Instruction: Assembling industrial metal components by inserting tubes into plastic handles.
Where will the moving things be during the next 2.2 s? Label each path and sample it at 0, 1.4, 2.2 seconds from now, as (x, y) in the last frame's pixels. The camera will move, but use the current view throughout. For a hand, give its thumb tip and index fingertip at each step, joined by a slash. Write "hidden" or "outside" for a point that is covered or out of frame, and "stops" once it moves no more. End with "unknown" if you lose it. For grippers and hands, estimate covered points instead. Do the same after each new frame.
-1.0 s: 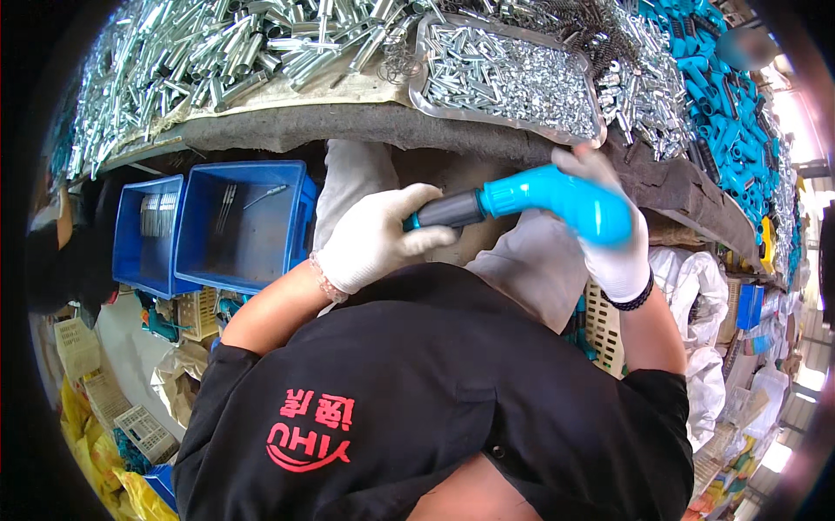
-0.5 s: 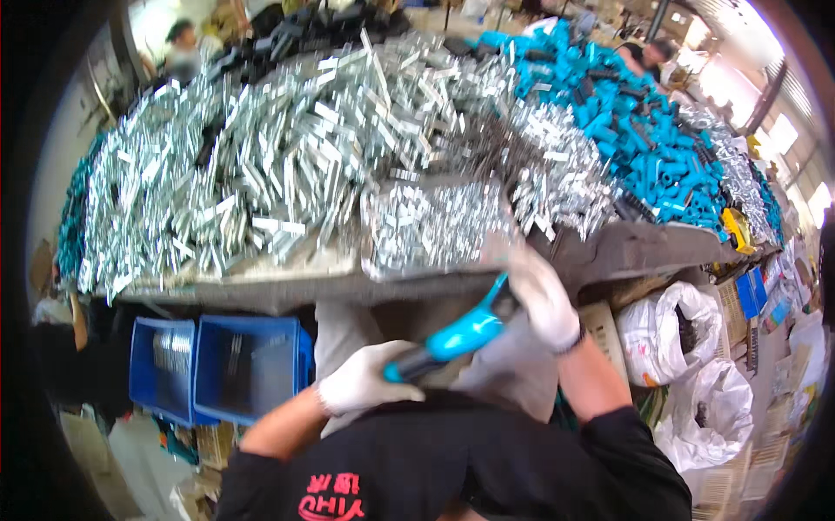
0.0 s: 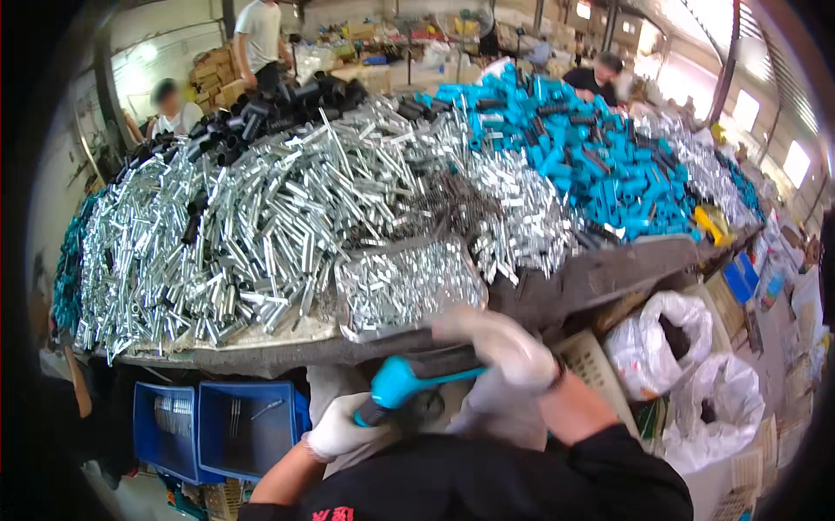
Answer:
blue and black plastic handle with metal tube: (394, 383) (285, 410) (299, 419)
left hand: (387, 428)/(391, 406) (334, 396)/(343, 382) (361, 416)/(370, 397)
right hand: (469, 350)/(434, 340) (527, 252)/(523, 243) (416, 407)/(423, 405)

